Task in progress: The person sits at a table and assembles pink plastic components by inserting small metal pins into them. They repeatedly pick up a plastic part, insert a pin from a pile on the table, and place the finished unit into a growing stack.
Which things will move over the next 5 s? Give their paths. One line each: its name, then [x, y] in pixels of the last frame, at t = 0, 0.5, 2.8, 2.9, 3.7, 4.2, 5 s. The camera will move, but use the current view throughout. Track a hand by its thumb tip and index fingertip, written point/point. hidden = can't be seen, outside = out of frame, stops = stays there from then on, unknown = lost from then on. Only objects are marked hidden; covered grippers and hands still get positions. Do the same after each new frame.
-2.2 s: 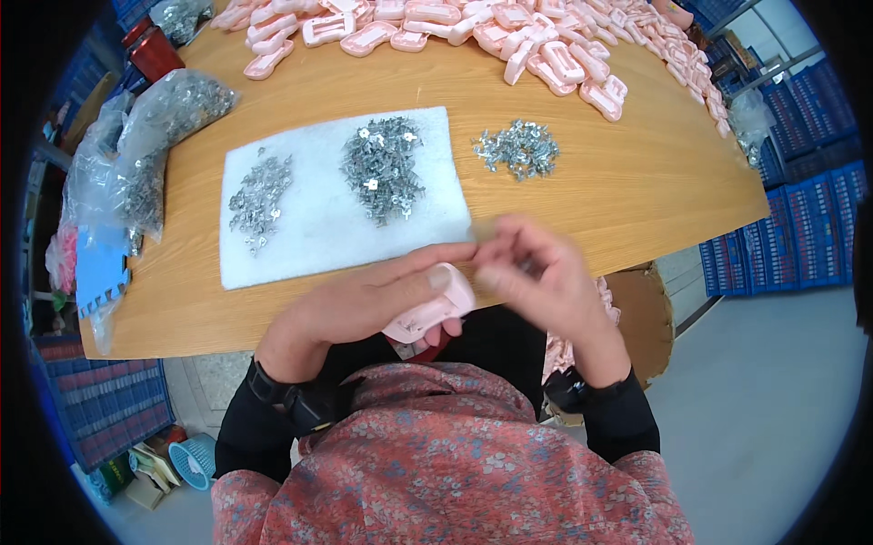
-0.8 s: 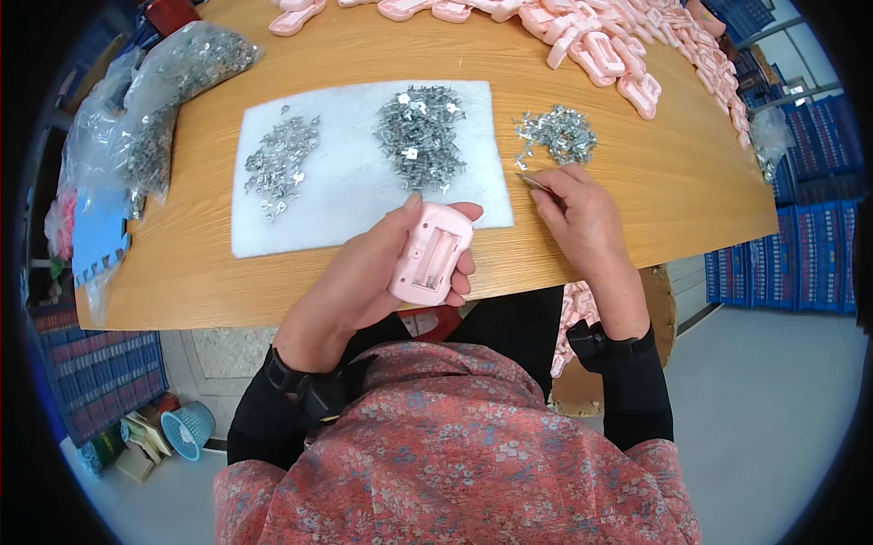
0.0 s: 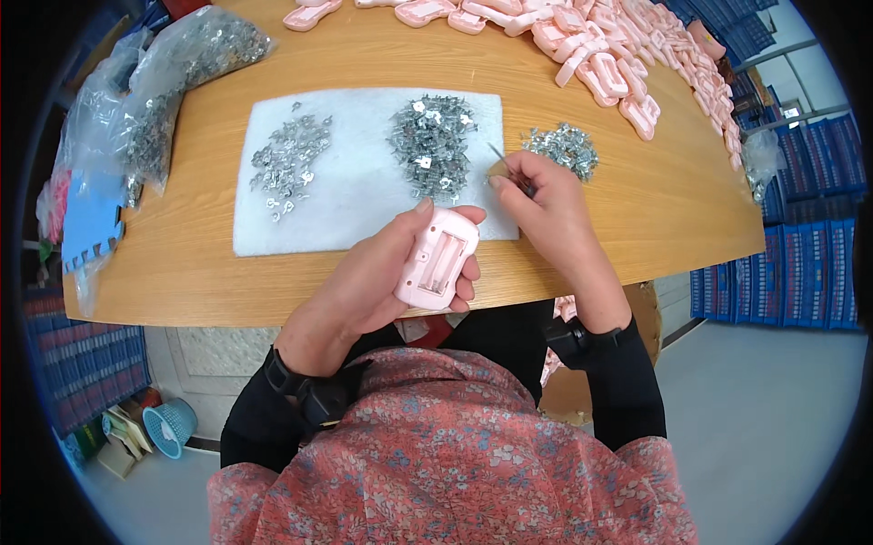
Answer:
pink plastic battery housing: [438, 259] [433, 253] [447, 266] [447, 266] [477, 283] [438, 260] [416, 280]
small screwdriver: [514, 173] [495, 223] [483, 238] [480, 241] [530, 235] [535, 238] [557, 198]
left hand: [421, 198]/[480, 219] [412, 196]/[470, 216] [446, 212]/[483, 212] [445, 212]/[482, 211] [468, 257]/[482, 225] [452, 226]/[488, 235] [421, 241]/[458, 233]
right hand: [499, 184]/[503, 186] [467, 232]/[463, 220] [478, 244]/[482, 228] [477, 245]/[481, 227] [490, 249]/[488, 235] [495, 246]/[491, 221] [518, 212]/[526, 211]

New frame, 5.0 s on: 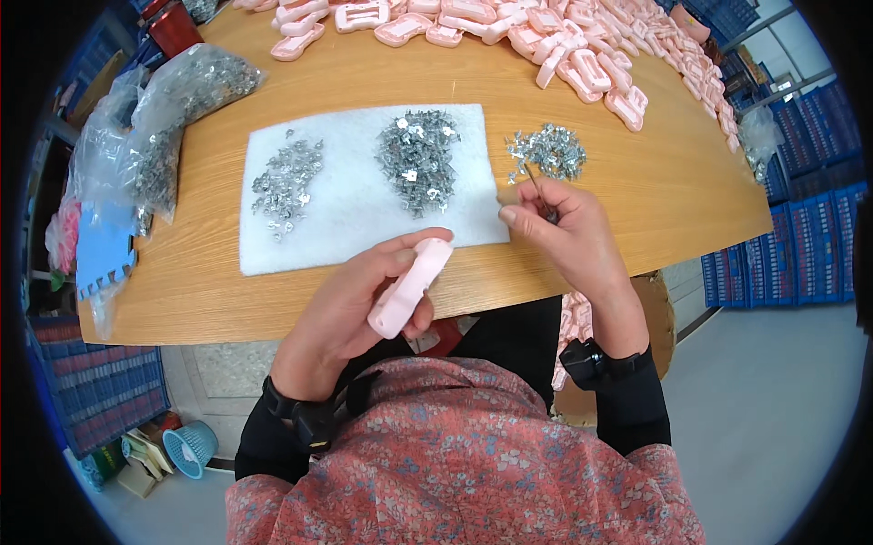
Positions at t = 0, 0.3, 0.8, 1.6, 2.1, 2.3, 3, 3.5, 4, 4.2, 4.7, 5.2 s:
pink plastic battery housing: [411, 287] [374, 288] [368, 278] [368, 290] [370, 275] [374, 271] [381, 270] [381, 272] [380, 276] [374, 277] [365, 278] [367, 278]
small screwdriver: [542, 198] [516, 139] [483, 126] [327, 180] [380, 155] [408, 213] [401, 245] [406, 240] [466, 231] [597, 174] [585, 199] [559, 227]
small metal contact clip: hidden hidden hidden hidden hidden hidden hidden hidden hidden [551, 184] [523, 212] hidden
left hand: [410, 250]/[448, 240] [368, 260]/[393, 232] [371, 264]/[398, 229] [376, 287]/[408, 249] [332, 227]/[395, 219] [339, 225]/[397, 223] [340, 222]/[404, 217] [341, 225]/[405, 220] [342, 229]/[406, 224] [333, 227]/[401, 223] stops
right hand: [505, 215]/[514, 214] [498, 151]/[508, 148] [477, 143]/[483, 140] [326, 191]/[326, 180] [363, 190]/[377, 185] [389, 235]/[401, 224] [399, 248]/[394, 238] [401, 250]/[400, 236] [444, 234]/[447, 221] [553, 191]/[556, 186] [561, 209]/[563, 210] [538, 219]/[543, 219]

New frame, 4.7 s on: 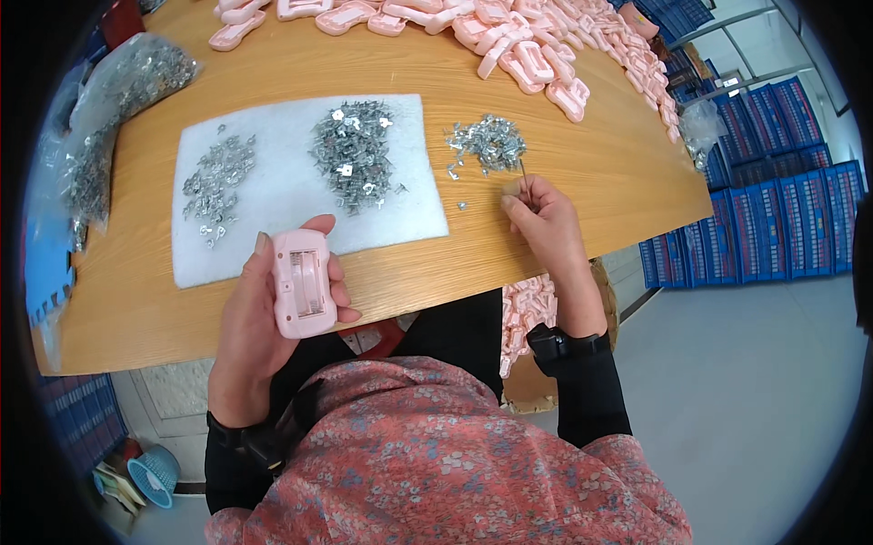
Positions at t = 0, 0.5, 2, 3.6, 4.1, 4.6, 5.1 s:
pink plastic battery housing: [303, 283] [304, 283] [364, 284] [375, 283] stops
small screwdriver: [527, 189] [501, 218] [426, 238] [444, 251] [443, 247] [424, 263] [424, 258]
left hand: [258, 231]/[329, 221] [260, 229]/[331, 224] [334, 215]/[398, 225] [355, 215]/[402, 221] [359, 220]/[400, 224] [373, 224]/[405, 228] [364, 222]/[403, 225]
right hand: [502, 201]/[503, 202] [478, 212]/[483, 211] [392, 250]/[382, 240] [408, 254]/[416, 240] [410, 257]/[415, 247] [411, 271]/[421, 257] [412, 269]/[417, 247]

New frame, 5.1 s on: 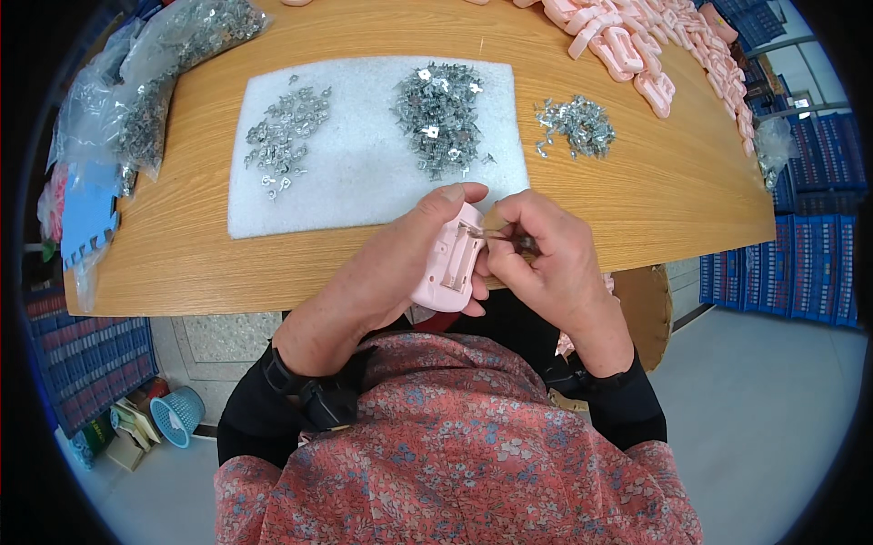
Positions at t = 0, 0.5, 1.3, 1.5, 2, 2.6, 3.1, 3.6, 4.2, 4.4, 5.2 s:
pink plastic battery housing: [450, 258] [452, 257] [448, 257] [447, 258] [449, 254] [483, 272] [441, 255] [432, 264] [464, 264] [476, 274] hidden
small screwdriver: [505, 236] [523, 237] [500, 232] [495, 233] [540, 219] [556, 216] [551, 226] [533, 215] [551, 223] [562, 237] [607, 220]
left hand: [445, 189]/[484, 198] [448, 191]/[482, 196] [446, 191]/[485, 199] [447, 191]/[487, 199] [444, 187]/[480, 193] [480, 253]/[498, 225] [473, 216]/[490, 233] [459, 227]/[488, 252] [495, 222]/[547, 227] [501, 236]/[545, 253] [533, 279]/[535, 278]
right hand: [491, 245]/[499, 222] [488, 237]/[495, 230] [489, 242]/[498, 230] [488, 241]/[498, 229] [504, 211]/[511, 201] [511, 232]/[508, 226] [506, 229]/[501, 214] [483, 240]/[489, 223] [512, 241]/[496, 228] [525, 255]/[512, 244] [649, 327]/[646, 321]

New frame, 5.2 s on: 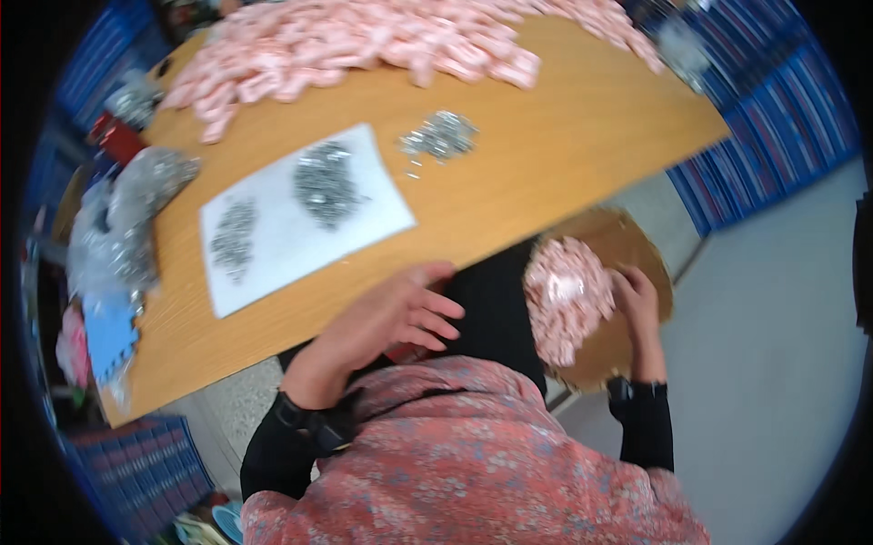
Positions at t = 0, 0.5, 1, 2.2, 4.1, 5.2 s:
small screwdriver: [481, 198] [506, 183] [495, 190] [423, 170] [369, 242] [403, 213]
pink plastic battery housing: [295, 83] [295, 83] [299, 90] [324, 242] [363, 262] [381, 268]
left hand: [422, 271]/[446, 274] [339, 137]/[339, 138] [295, 104]/[289, 93] [302, 211]/[347, 197] [326, 228]/[375, 220] [360, 247]/[373, 220]
right hand: [616, 274]/[612, 271] [489, 180]/[490, 172] [479, 188]/[483, 184] [404, 179]/[407, 171] [373, 238]/[366, 224] [380, 230]/[382, 232]

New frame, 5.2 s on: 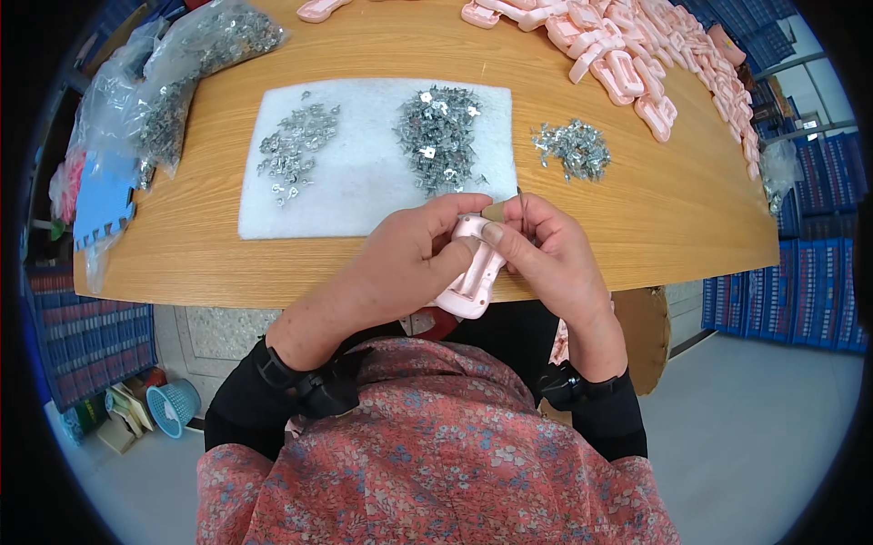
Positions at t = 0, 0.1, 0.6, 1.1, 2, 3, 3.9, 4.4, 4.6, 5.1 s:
small screwdriver: [525, 222] [531, 221] [528, 242] [504, 264] [477, 309] [589, 226] [564, 188] [558, 225] [556, 260] [560, 257]
pink plastic battery housing: [472, 267] [472, 268] [436, 228] [442, 220] [451, 242] [450, 281] [435, 267] [431, 264] stops
left hand: [463, 236]/[483, 207] [465, 238]/[489, 211] [452, 192]/[485, 204] [468, 188]/[477, 187] [466, 202]/[496, 211] [468, 236]/[496, 256] [429, 200]/[483, 244] [424, 196]/[482, 239] stops
right hand: [493, 228]/[488, 227] [499, 223]/[491, 221] [494, 233]/[485, 211] [469, 264]/[470, 218] [476, 294]/[485, 269] [559, 220]/[565, 202] [555, 194]/[563, 188] [555, 239]/[560, 217] [542, 291]/[556, 237] [540, 292]/[560, 240]

